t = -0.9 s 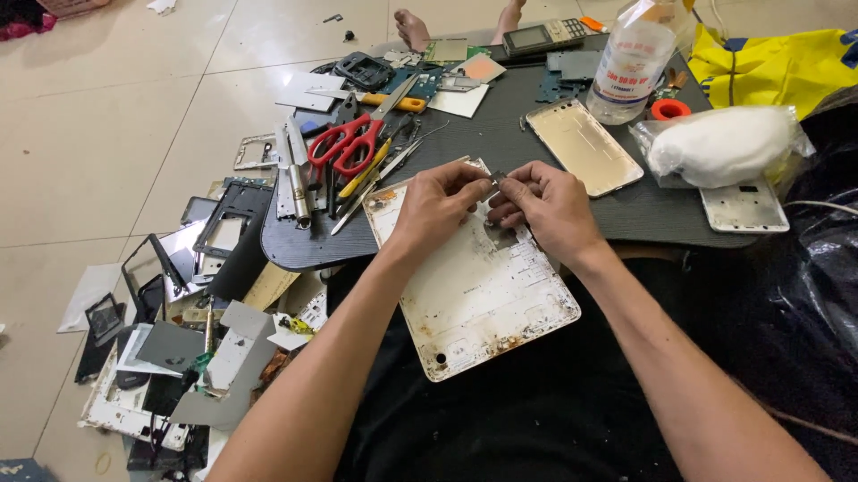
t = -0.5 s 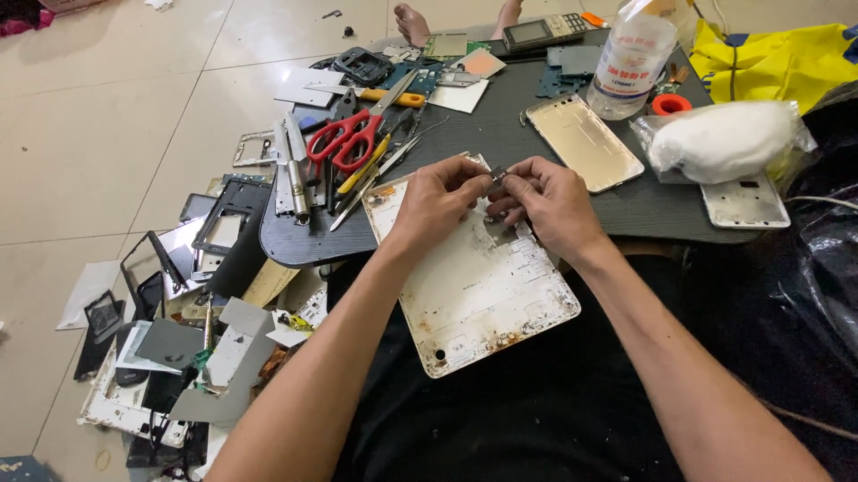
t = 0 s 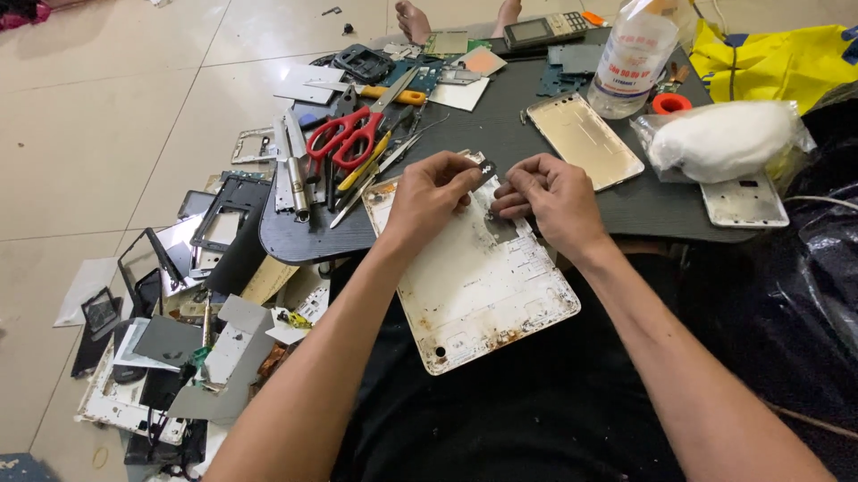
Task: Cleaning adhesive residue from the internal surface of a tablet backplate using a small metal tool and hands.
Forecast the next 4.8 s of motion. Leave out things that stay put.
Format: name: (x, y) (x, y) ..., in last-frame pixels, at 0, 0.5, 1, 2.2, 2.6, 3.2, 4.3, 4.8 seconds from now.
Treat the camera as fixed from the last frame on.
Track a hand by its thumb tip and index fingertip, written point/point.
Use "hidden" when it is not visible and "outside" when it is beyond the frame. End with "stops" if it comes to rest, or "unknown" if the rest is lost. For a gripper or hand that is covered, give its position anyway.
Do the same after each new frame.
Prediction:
small metal scraper blade: (484, 173) (492, 176) (494, 180) (492, 182) (490, 178) (485, 178) (493, 207) hidden
left hand: (477, 177)/(478, 169) (486, 186)/(485, 177) (486, 185)/(485, 178) (484, 186)/(487, 188) (482, 181)/(486, 183) (478, 183)/(476, 190) (484, 190)/(486, 193) (488, 195)/(486, 198)
right hand: (513, 170)/(510, 177) (504, 181)/(505, 180) (511, 174)/(504, 180) (357, 380)/(371, 354) (324, 417)/(312, 411) (447, 299)/(444, 282) (521, 224)/(525, 212) (522, 223)/(526, 212)

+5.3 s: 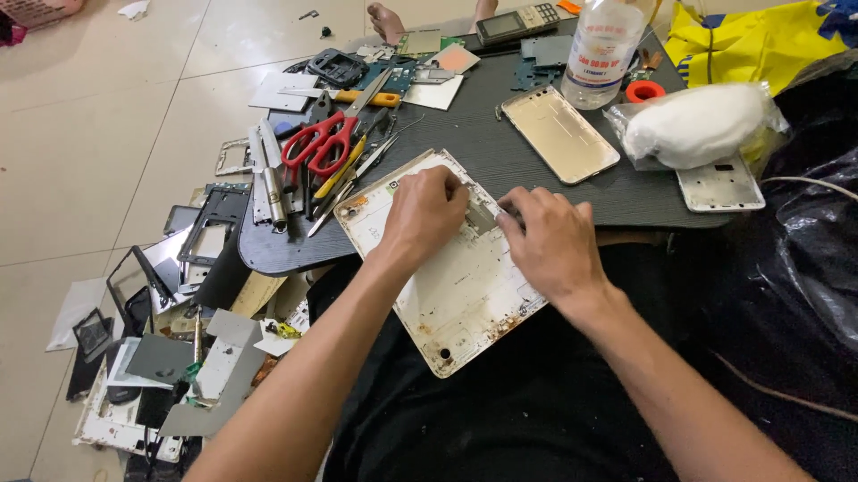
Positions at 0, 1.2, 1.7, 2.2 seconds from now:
white tablet backplate: (450, 262) (452, 259) (461, 235) (474, 213)
left hand: (461, 194)/(461, 198) (467, 196)/(468, 196) (381, 177)/(384, 176) (378, 199)/(375, 181)
right hand: (502, 213)/(503, 209) (502, 201)/(505, 205) (521, 189)/(523, 196) (541, 186)/(543, 185)

